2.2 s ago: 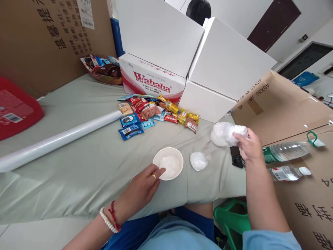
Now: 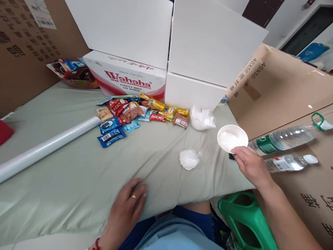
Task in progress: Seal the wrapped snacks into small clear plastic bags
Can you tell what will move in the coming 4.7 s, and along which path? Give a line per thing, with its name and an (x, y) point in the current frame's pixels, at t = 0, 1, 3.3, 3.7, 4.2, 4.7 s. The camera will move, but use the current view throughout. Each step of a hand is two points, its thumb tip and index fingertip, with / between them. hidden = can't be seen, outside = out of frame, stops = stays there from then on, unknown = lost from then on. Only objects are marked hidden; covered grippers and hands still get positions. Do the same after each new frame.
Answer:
white paper bowl: (233, 139) (176, 173) (228, 105) stops
thin plastic bowl cover: (231, 140) (196, 179) hidden hidden hidden hidden
yellow snack bars in clear wrap: hidden hidden (217, 109) (217, 138) (213, 164) (210, 159)
left hand: (143, 194)/(147, 186) (177, 184)/(162, 162) unknown
right hand: (236, 155)/(229, 153) (204, 172)/(195, 168) (219, 116)/(216, 116) (220, 159)/(213, 157) (234, 173)/(236, 164) (215, 172)/(209, 164)

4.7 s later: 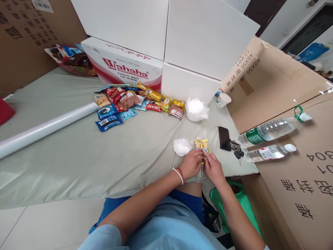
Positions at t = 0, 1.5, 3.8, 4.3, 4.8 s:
yellow snack bars in clear wrap: (201, 147) (200, 153) hidden (208, 153) (210, 141)
translucent pink plastic plate: (74, 67) (74, 67) (58, 86) (147, 92) (188, 153)
bunch of assorted snack packets: (69, 56) (69, 56) (58, 76) (146, 110) (138, 109)
green and beige snack packets: hidden hidden hidden (151, 115) (142, 125)
left hand: (201, 161)/(207, 159) (198, 161)/(204, 156) (57, 100)/(52, 101) (123, 94)/(121, 102) (167, 169)/(166, 168)
right hand: (205, 158)/(201, 151) (208, 161)/(203, 158) unknown

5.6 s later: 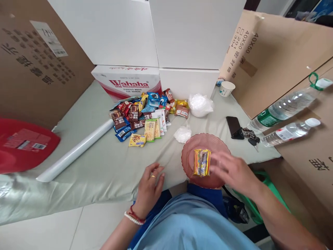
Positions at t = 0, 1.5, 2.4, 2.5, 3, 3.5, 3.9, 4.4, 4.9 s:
small white bundle of plastic covers: (183, 134) (183, 134) (167, 142) (167, 138) stops
thin clear plastic bag: hidden hidden (196, 135) (197, 137) (177, 148) (174, 156) (179, 167) (169, 170) (175, 156)
left hand: (163, 174)/(165, 168) (164, 174)/(168, 168) (169, 148)/(164, 139) (171, 147)/(161, 135) (163, 155)/(164, 155) (158, 166)/(160, 166) (166, 160)/(167, 162) (161, 160)/(163, 163) (144, 162)/(146, 166)
right hand: (209, 167)/(205, 158) (224, 130)/(223, 127) (199, 136)/(205, 138) (202, 136)/(207, 137) (193, 148)/(195, 147) (182, 155)/(187, 148) (185, 156)/(188, 153) (169, 159)/(172, 156) (209, 143)/(212, 142)

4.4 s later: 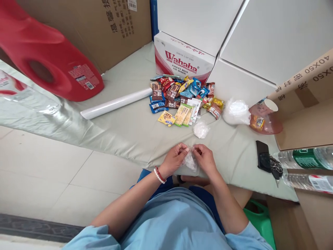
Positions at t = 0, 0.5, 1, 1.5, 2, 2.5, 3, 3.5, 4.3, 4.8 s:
small white bundle of plastic covers: (201, 130) (201, 130) (201, 130) (201, 130) (201, 130) (201, 130) (201, 130) (221, 122) stops
thin clear plastic bag: (190, 160) (199, 150) (186, 153) (200, 149) (189, 143) (200, 149) (193, 151) (195, 146) (180, 142) (182, 142)
left hand: (190, 148)/(187, 151) (174, 142)/(171, 146) (174, 146)/(170, 149) (170, 162)/(171, 163) (148, 135)/(147, 131) (194, 146)/(192, 144) (170, 152)/(163, 154) (175, 145)/(169, 151) (165, 136)/(164, 144) (170, 140)/(168, 137)
right hand: (193, 150)/(195, 148) (235, 154)/(237, 154) (192, 139)/(190, 138) (225, 154)/(223, 153) (207, 134)/(209, 138) (211, 145)/(213, 147) (215, 127)/(216, 126) (214, 128)/(217, 117) (197, 136)/(197, 137) (187, 139)/(190, 141)

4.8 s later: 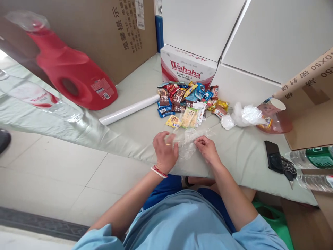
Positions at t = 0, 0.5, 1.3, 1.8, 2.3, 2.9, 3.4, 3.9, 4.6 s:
thin clear plastic bag: (188, 142) (202, 146) (195, 150) (201, 152) (201, 158) (201, 158) (201, 158) (201, 158) (200, 153)
green and beige snack packets: (190, 117) (190, 117) (190, 117) (190, 117) (187, 117) (197, 141) (197, 153) (200, 155) (202, 150)
left hand: (177, 141)/(175, 138) (185, 150)/(184, 144) (170, 169)/(168, 174) (191, 151)/(192, 140) (188, 157)/(188, 145) (188, 157)/(187, 143) (187, 157)/(187, 143) (188, 156)/(188, 143) (178, 168)/(184, 167)
right hand: (193, 140)/(196, 142) (230, 179)/(231, 182) (216, 153)/(211, 152) (213, 174)/(209, 162) (188, 119)/(196, 119) (206, 143)/(205, 135) (200, 156)/(196, 146) (202, 160)/(198, 147) (222, 179)/(216, 174)

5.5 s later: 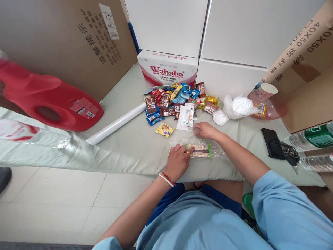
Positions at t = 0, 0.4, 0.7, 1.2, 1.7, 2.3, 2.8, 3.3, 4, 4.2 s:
thin clear plastic bag: (199, 147) (200, 149) (198, 151) (207, 147) (199, 148) (190, 147) (252, 123) hidden hidden hidden
green and beige snack packets: (198, 150) (194, 151) (194, 151) (204, 147) (198, 148) (190, 147) (254, 123) hidden hidden hidden
left hand: (190, 155)/(193, 149) (186, 156)/(189, 158) (167, 143)/(168, 141) (199, 153)/(200, 153) (198, 159)/(203, 152) (182, 157)/(183, 144) (173, 154)/(172, 145) (174, 159)/(179, 157) (172, 161)/(177, 161) (176, 159)/(181, 158)
right hand: (195, 134)/(192, 130) (198, 156)/(188, 153) (200, 159)/(188, 156) (207, 158)/(198, 158) (210, 144)/(210, 145) (189, 159)/(188, 146) (252, 127)/(266, 116) (256, 92)/(256, 98) (218, 115)/(216, 116) (218, 118)/(216, 119)

